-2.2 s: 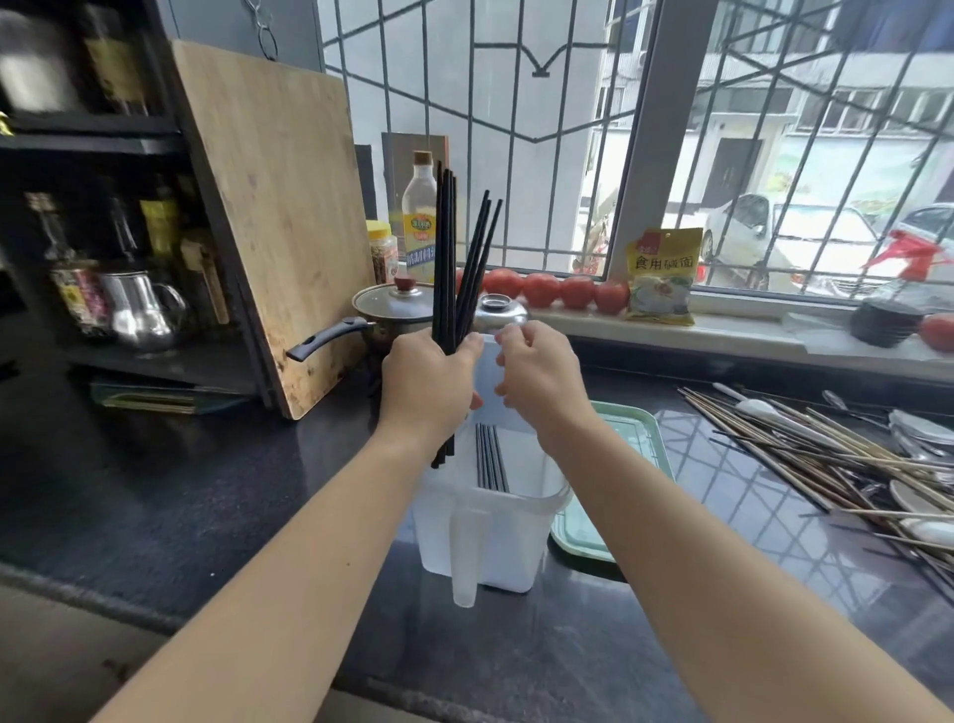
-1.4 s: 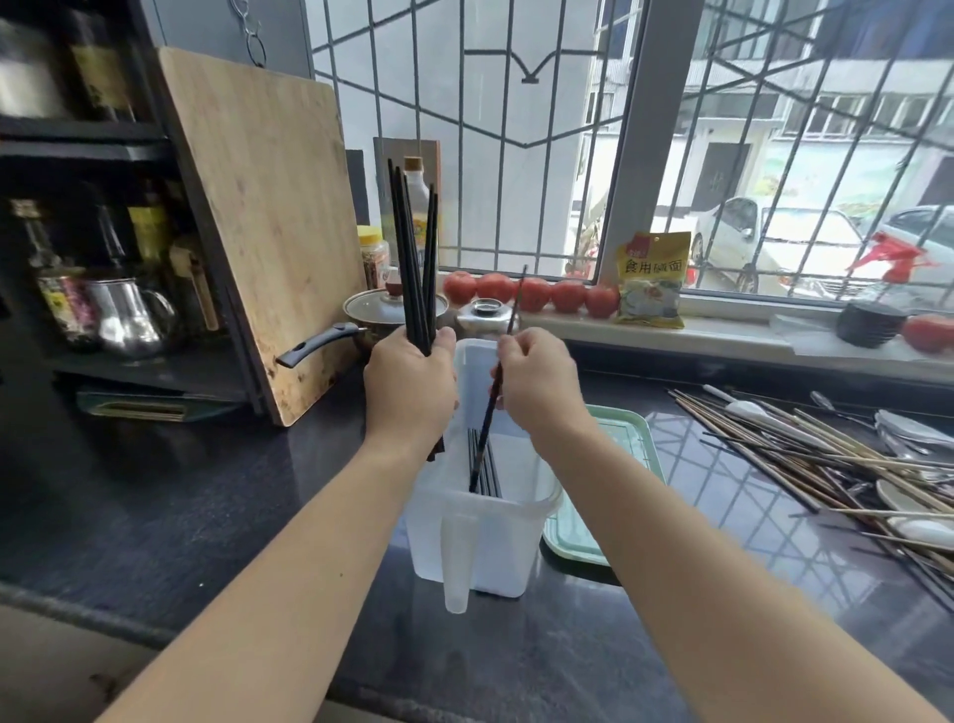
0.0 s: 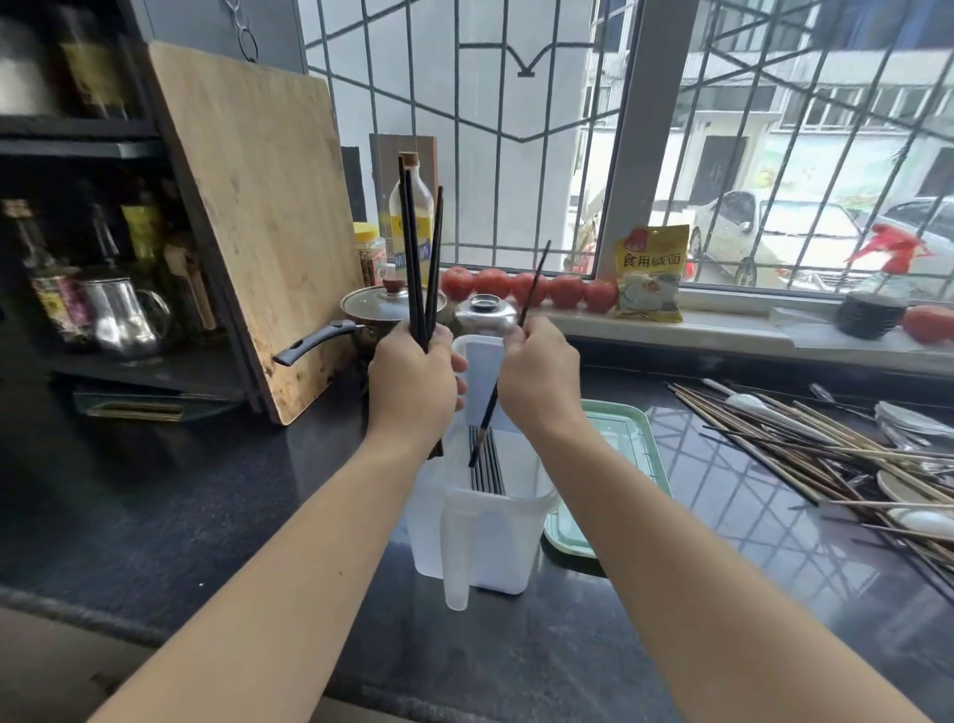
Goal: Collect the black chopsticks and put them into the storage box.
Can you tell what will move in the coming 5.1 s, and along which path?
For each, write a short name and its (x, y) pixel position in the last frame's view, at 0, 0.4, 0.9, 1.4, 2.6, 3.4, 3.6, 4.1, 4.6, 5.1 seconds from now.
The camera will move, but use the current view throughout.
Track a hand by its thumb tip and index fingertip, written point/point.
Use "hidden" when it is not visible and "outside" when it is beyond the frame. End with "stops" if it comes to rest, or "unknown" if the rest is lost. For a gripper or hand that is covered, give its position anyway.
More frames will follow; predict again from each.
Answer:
bunch of black chopsticks: (422, 316) (423, 321) (457, 323) (416, 315) (442, 321) (412, 315) (408, 317) (453, 324) (421, 314) (419, 321)
left hand: (438, 324)/(452, 340) (437, 326)/(448, 345) (478, 330)/(494, 347) (438, 320)/(450, 331) (464, 325)/(483, 359) (425, 310)/(441, 321) (426, 308)/(443, 329) (472, 328)/(491, 342) (434, 316)/(449, 329) (434, 312)/(450, 328)
right hand: (517, 329)/(509, 353) (500, 416)/(500, 417) (482, 317)/(466, 347) (514, 321)/(515, 345) (476, 320)/(453, 332) (484, 410)/(483, 397) (485, 394)/(483, 379) (474, 311)/(456, 338) (500, 332)/(498, 356) (490, 398)/(490, 397)

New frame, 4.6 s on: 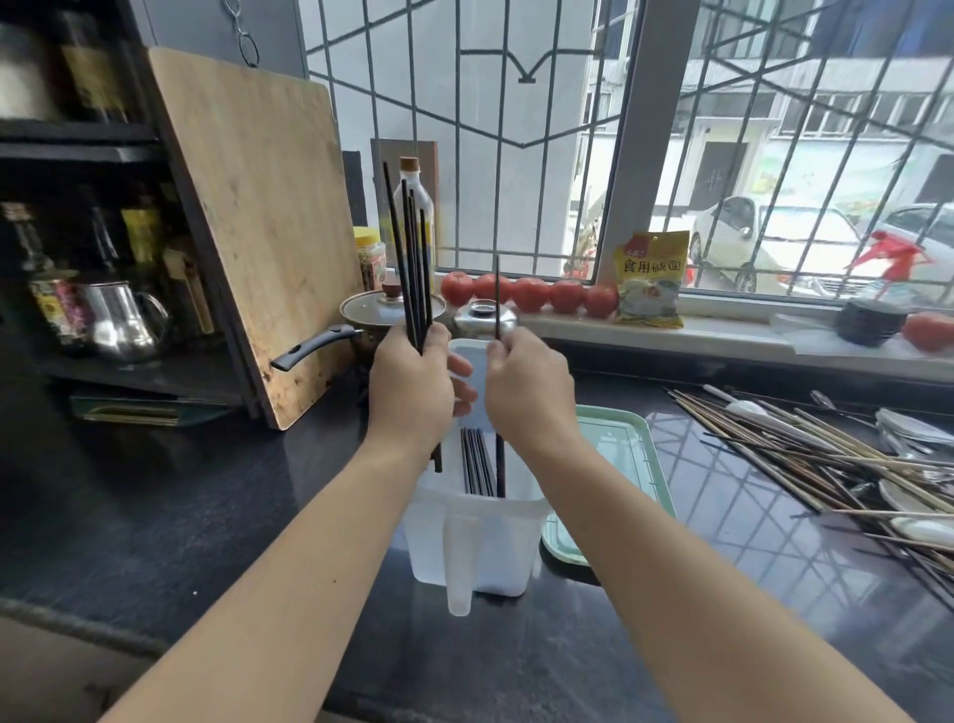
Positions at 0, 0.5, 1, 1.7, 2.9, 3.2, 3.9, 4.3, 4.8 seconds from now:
bunch of black chopsticks: (419, 319) (418, 327) (457, 331) (410, 323) (381, 321) (396, 320) (398, 319) (401, 325) (460, 323)
left hand: (432, 322)/(447, 335) (432, 317)/(448, 333) (472, 331)/(490, 356) (426, 313)/(448, 326) (389, 307)/(423, 323) (416, 324)/(441, 331) (409, 317)/(440, 335) (404, 308)/(433, 331) (460, 330)/(472, 371)
right hand: (499, 338)/(497, 362) (488, 405)/(488, 404) (483, 317)/(476, 348) (498, 414)/(492, 414) (486, 405)/(488, 404) (499, 358)/(491, 358) (532, 307)/(521, 331) (481, 404)/(487, 400) (480, 309)/(460, 341)

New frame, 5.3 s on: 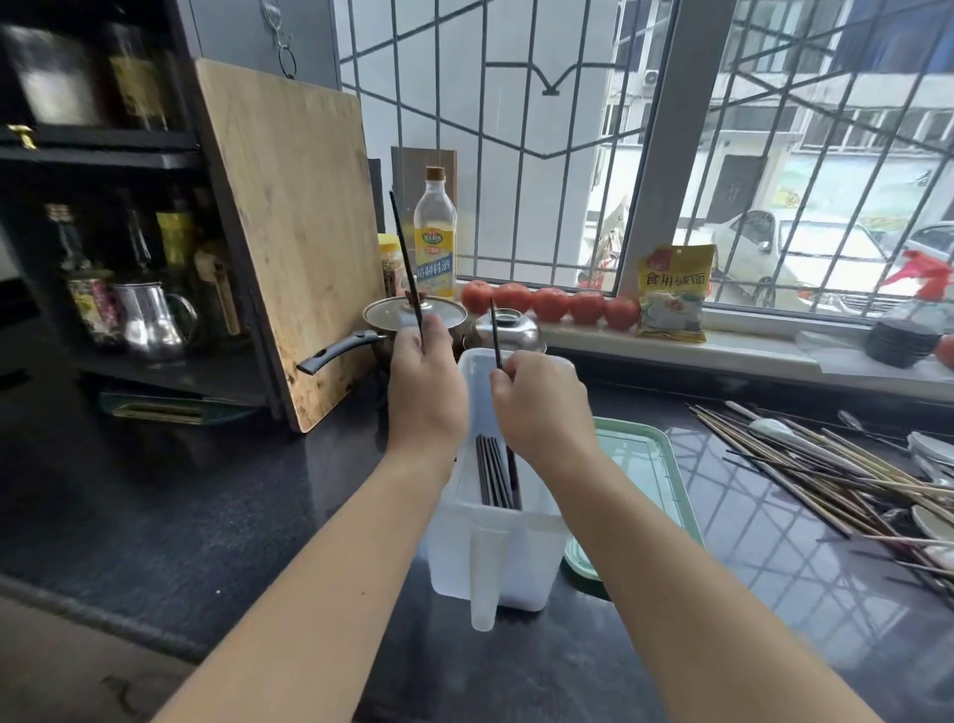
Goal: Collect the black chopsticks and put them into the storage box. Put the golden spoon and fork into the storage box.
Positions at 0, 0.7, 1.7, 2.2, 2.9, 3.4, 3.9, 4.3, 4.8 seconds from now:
bunch of black chopsticks: (420, 325) (446, 341) (502, 402) (505, 481) stops
left hand: (428, 301)/(453, 332) (449, 337)/(465, 338) (434, 324)/(445, 318) (437, 329)/(454, 329) (869, 507)/(892, 526) (927, 619)/(924, 623) (919, 602)/(913, 611) (915, 607)/(911, 619) (932, 594)/(924, 604)
right hand: (502, 370)/(510, 397) (510, 333)/(488, 362) (510, 419)/(496, 419) (516, 406)/(513, 385) (850, 531)/(808, 521) outside outside outside outside

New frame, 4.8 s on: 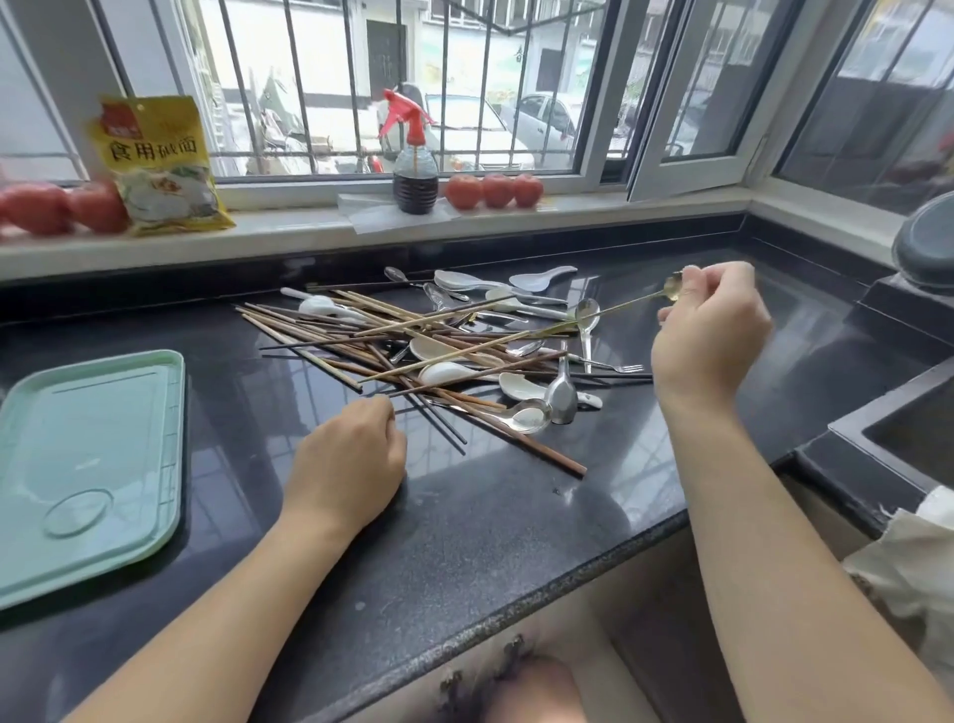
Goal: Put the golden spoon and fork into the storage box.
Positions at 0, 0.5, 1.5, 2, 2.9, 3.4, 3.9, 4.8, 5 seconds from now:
golden flower-shaped spoon: (574, 322) (421, 359) (312, 338) outside outside outside outside outside hidden
golden flower-shaped spoon: hidden hidden (510, 296) (185, 188) outside outside outside outside hidden
left hand: (387, 419)/(385, 429) (366, 400)/(363, 424) (310, 370)/(333, 391) outside outside outside outside outside outside
right hand: (697, 271)/(689, 289) (492, 317)/(480, 342) (542, 285)/(551, 284) (277, 130)/(285, 129) outside outside outside outside outside

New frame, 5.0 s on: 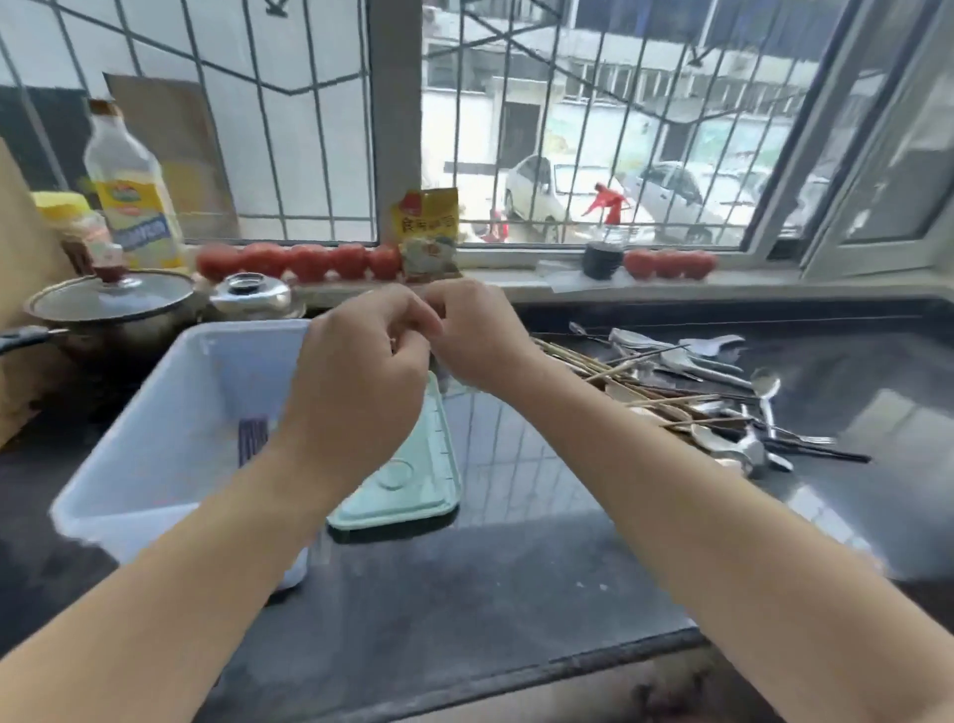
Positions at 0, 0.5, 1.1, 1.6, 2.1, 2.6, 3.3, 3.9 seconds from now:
small silver fork: (790, 435) (790, 435) (790, 435) (786, 415) (768, 383) (652, 396) (558, 386) (560, 386)
left hand: (405, 330)/(446, 326) (617, 466)/(616, 469) (615, 448)/(615, 455) (617, 448)/(618, 457) (623, 427)/(609, 404) (599, 406)/(604, 427) (554, 397)/(568, 399) (554, 396)/(569, 400)
right hand: (421, 317)/(428, 344) (781, 460)/(766, 466) (812, 439)/(800, 428) (833, 430)/(813, 425) (772, 367)/(763, 371) (686, 397)/(673, 394) (748, 383)/(727, 382) (743, 395)/(702, 395)

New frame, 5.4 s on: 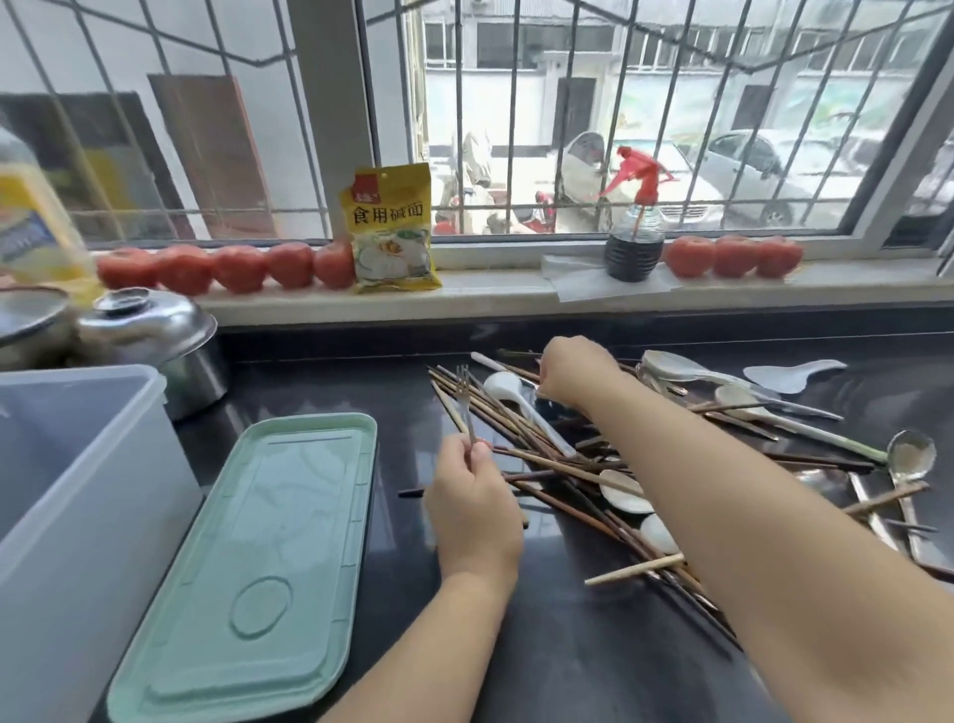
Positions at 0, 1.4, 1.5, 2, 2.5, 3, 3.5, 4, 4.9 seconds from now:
small silver fork: (470, 432) outside outside outside outside outside outside outside outside
left hand: (469, 442)/(490, 458) outside outside outside outside outside outside outside outside
right hand: (546, 385)/(547, 383) outside outside outside/(14, 481) outside outside outside outside outside

